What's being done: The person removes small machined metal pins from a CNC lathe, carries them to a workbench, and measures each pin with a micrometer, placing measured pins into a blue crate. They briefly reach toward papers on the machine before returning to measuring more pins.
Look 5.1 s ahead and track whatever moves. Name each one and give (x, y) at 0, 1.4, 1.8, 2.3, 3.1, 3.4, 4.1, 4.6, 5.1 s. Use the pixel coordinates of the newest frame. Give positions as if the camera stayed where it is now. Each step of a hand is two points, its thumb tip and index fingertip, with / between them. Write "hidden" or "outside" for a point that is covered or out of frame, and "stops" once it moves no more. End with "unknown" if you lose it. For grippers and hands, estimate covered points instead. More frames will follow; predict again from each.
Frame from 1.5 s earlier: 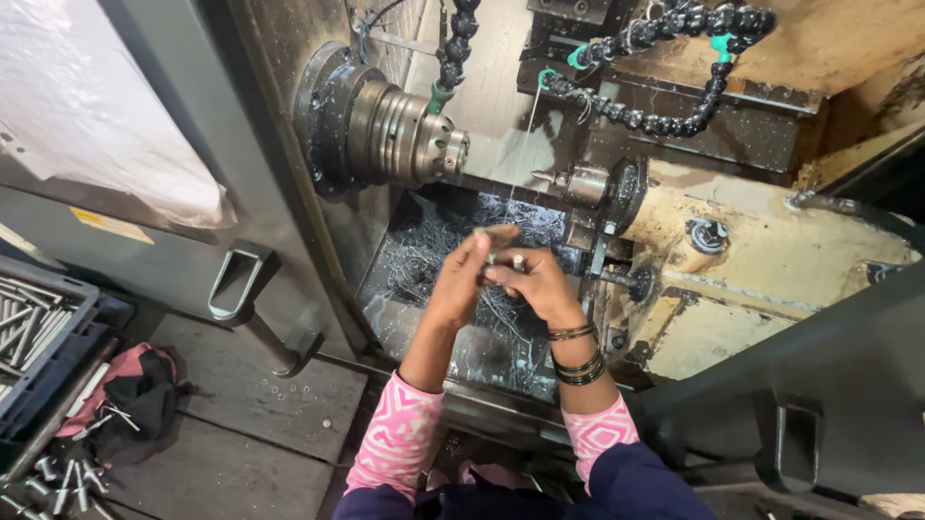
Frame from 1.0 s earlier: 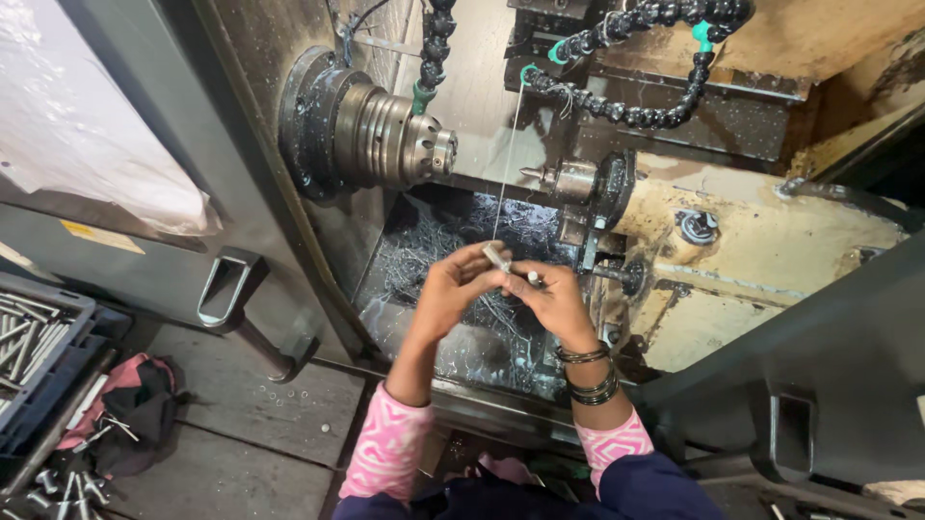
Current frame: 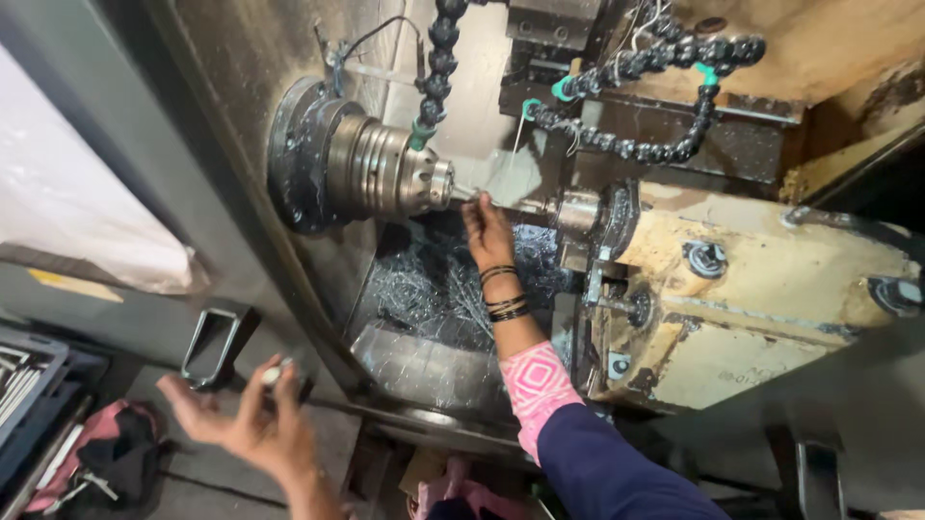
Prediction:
machined metal pin with collar: (275, 374) (320, 372) (459, 408) (587, 443) hidden hidden outside outside outside
sliding lathe door with window and papers: (123, 231) (181, 207) (349, 234) (477, 241) (454, 208) stops
left hand: (289, 364)/(271, 362) (335, 379)/(321, 361) (467, 421)/(466, 398) (593, 446)/(595, 426) (514, 496)/(521, 490) (498, 511)/(501, 494) outside outside outside
right hand: (490, 180)/(485, 177) (402, 327)/(406, 324) outside outside outside outside outside outside outside

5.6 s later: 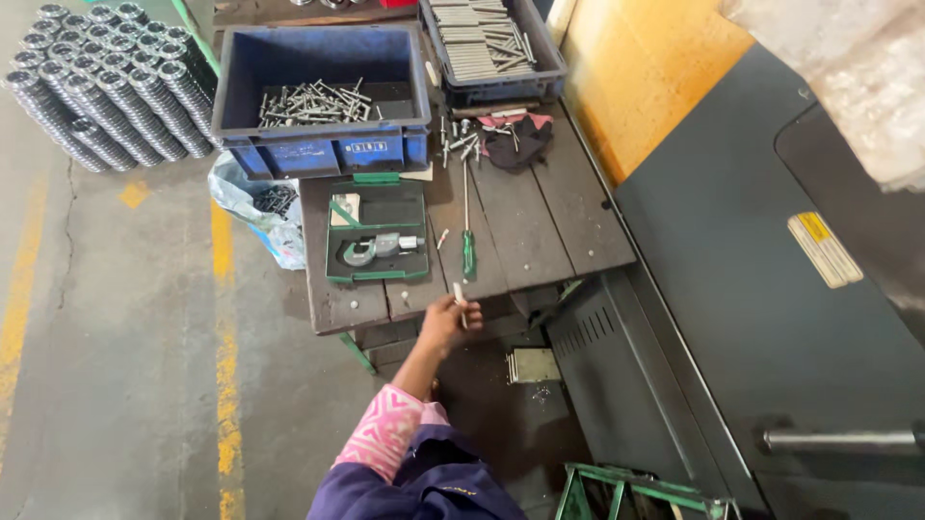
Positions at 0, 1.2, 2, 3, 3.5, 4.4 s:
machined metal pin with collar: (461, 302) hidden (478, 253) (368, 291) (361, 302) (419, 302)
digital micrometer: (379, 248) (379, 248) (379, 248) (374, 249) (362, 227) (471, 248)
left hand: (472, 289)/(477, 283) (487, 168)/(476, 165) (483, 239)/(479, 243) (355, 276)/(362, 271) (367, 289)/(371, 281) (408, 285)/(423, 282)
right hand: (621, 477)/(640, 450) (527, 258)/(526, 248) (494, 267)/(493, 242) (400, 269)/(389, 240) (373, 218)/(373, 213) (485, 224)/(470, 229)

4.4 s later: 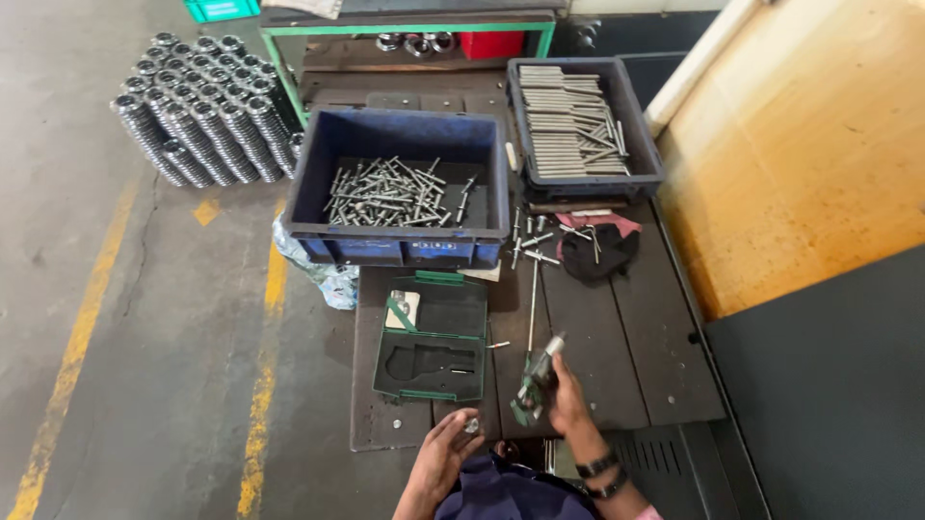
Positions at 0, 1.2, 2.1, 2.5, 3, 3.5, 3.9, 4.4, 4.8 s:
machined metal pin with collar: (471, 425) (548, 314) (619, 333) (623, 330) (623, 331) (622, 330) (623, 331) (626, 337) (626, 345)
digital micrometer: (538, 380) (658, 350) (717, 341) (711, 332) (705, 332) (706, 330) (712, 333) (713, 340) (714, 348)
left hand: (462, 404)/(478, 400) (549, 338)/(542, 305) (602, 372)/(599, 326) (605, 368)/(601, 322) (608, 366)/(603, 322) (605, 367)/(598, 323) (608, 369)/(600, 323) (609, 376)/(602, 331) (610, 383)/(600, 338)
right hand: (555, 341)/(535, 339) (683, 347)/(673, 325) (733, 359)/(729, 328) (708, 347)/(715, 315) (724, 349)/(709, 310) (717, 343)/(710, 305) (723, 347)/(718, 309) (719, 354)/(720, 317) (723, 360)/(720, 322)

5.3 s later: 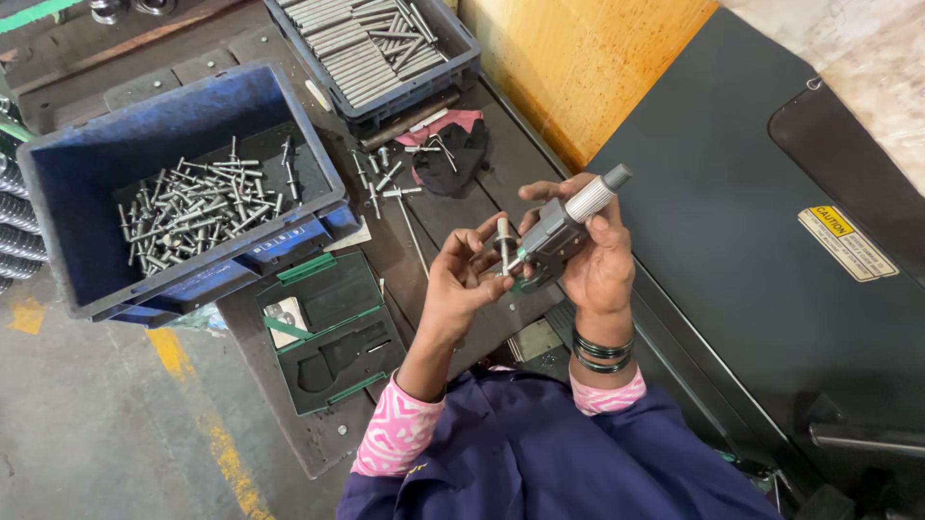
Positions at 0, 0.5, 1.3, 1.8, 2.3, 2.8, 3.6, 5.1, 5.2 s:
machined metal pin with collar: (504, 246) (502, 255) (495, 264) (496, 271) (495, 273) (493, 278) (485, 277) (509, 290) (510, 290)
digital micrometer: (562, 231) (556, 237) (543, 239) (543, 243) (543, 247) (536, 249) (540, 255) (555, 255) (555, 254)
left hand: (507, 285)/(479, 250) (504, 292)/(477, 260) (498, 295)/(471, 271) (496, 298)/(473, 276) (494, 301)/(471, 279) (492, 304)/(467, 282) (491, 310)/(461, 287) (513, 327)/(482, 296) (513, 327)/(483, 296)
right hand: (601, 216)/(570, 188) (595, 218)/(572, 188) (572, 223)/(551, 195) (569, 228)/(550, 211) (573, 234)/(549, 211) (565, 237)/(542, 214) (577, 241)/(559, 221) (580, 245)/(567, 217) (580, 244)/(567, 218)

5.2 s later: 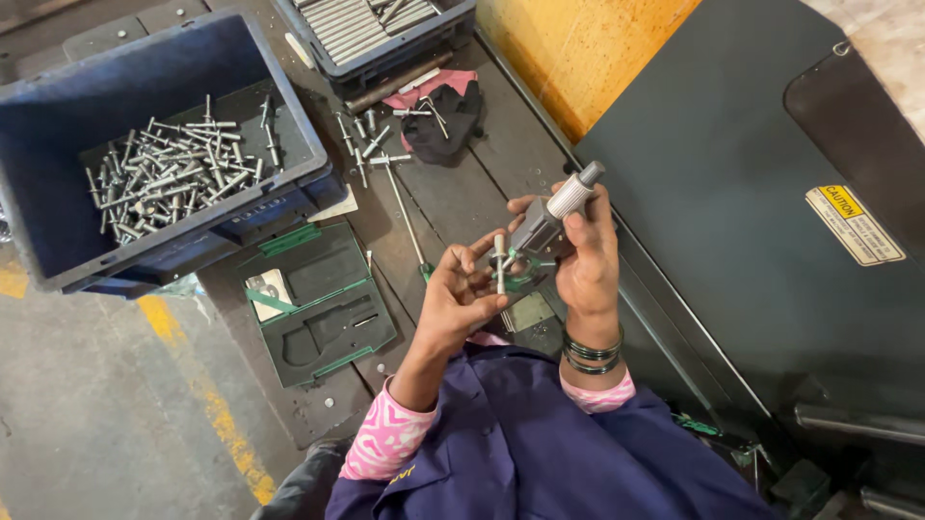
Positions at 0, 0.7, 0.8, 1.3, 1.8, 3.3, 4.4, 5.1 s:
machined metal pin with collar: (500, 263) (498, 265) (498, 264) (497, 261) (498, 263) (518, 281) stops
digital micrometer: (548, 227) (544, 227) (545, 226) (544, 222) (547, 225) (582, 264) stops
left hand: (502, 301)/(472, 269) (500, 303)/(470, 271) (501, 303)/(469, 270) (498, 296)/(468, 266) (498, 297)/(469, 268) (518, 324)/(484, 287) stops
right hand: (574, 217)/(562, 189) (567, 217)/(561, 187) (573, 217)/(562, 184) (575, 212)/(559, 178) (573, 214)/(559, 187) (621, 257)/(602, 225) (612, 263)/(596, 220) (607, 253)/(596, 220)

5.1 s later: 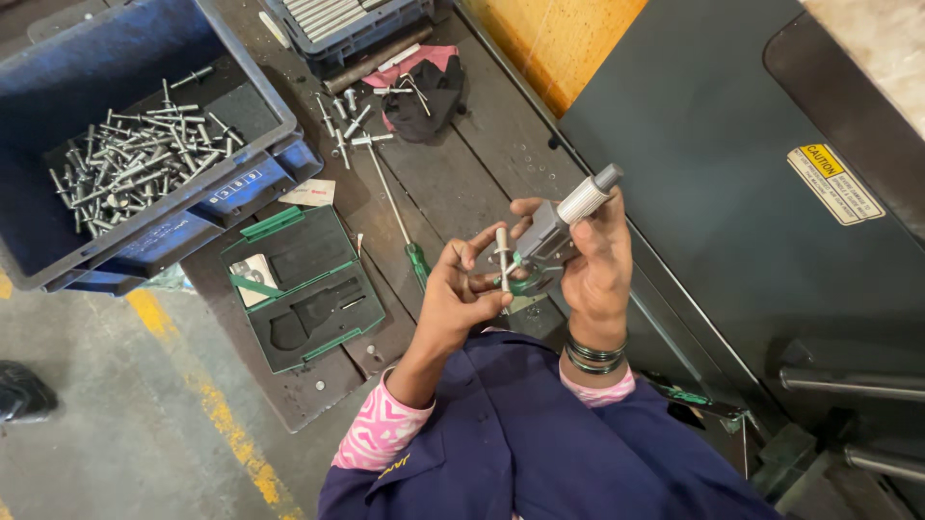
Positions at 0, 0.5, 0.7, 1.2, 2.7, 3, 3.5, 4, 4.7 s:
digital micrometer: (556, 230) (557, 237) (559, 242) (555, 240) (548, 238) (545, 235) (542, 235) (538, 233) (535, 237)
right hand: (586, 221)/(575, 189) (591, 231)/(577, 189) (601, 227)/(573, 198) (583, 229)/(569, 194) (586, 226)/(559, 191) (580, 227)/(557, 185) (580, 218)/(553, 179) (569, 212)/(548, 182) (562, 215)/(544, 196)

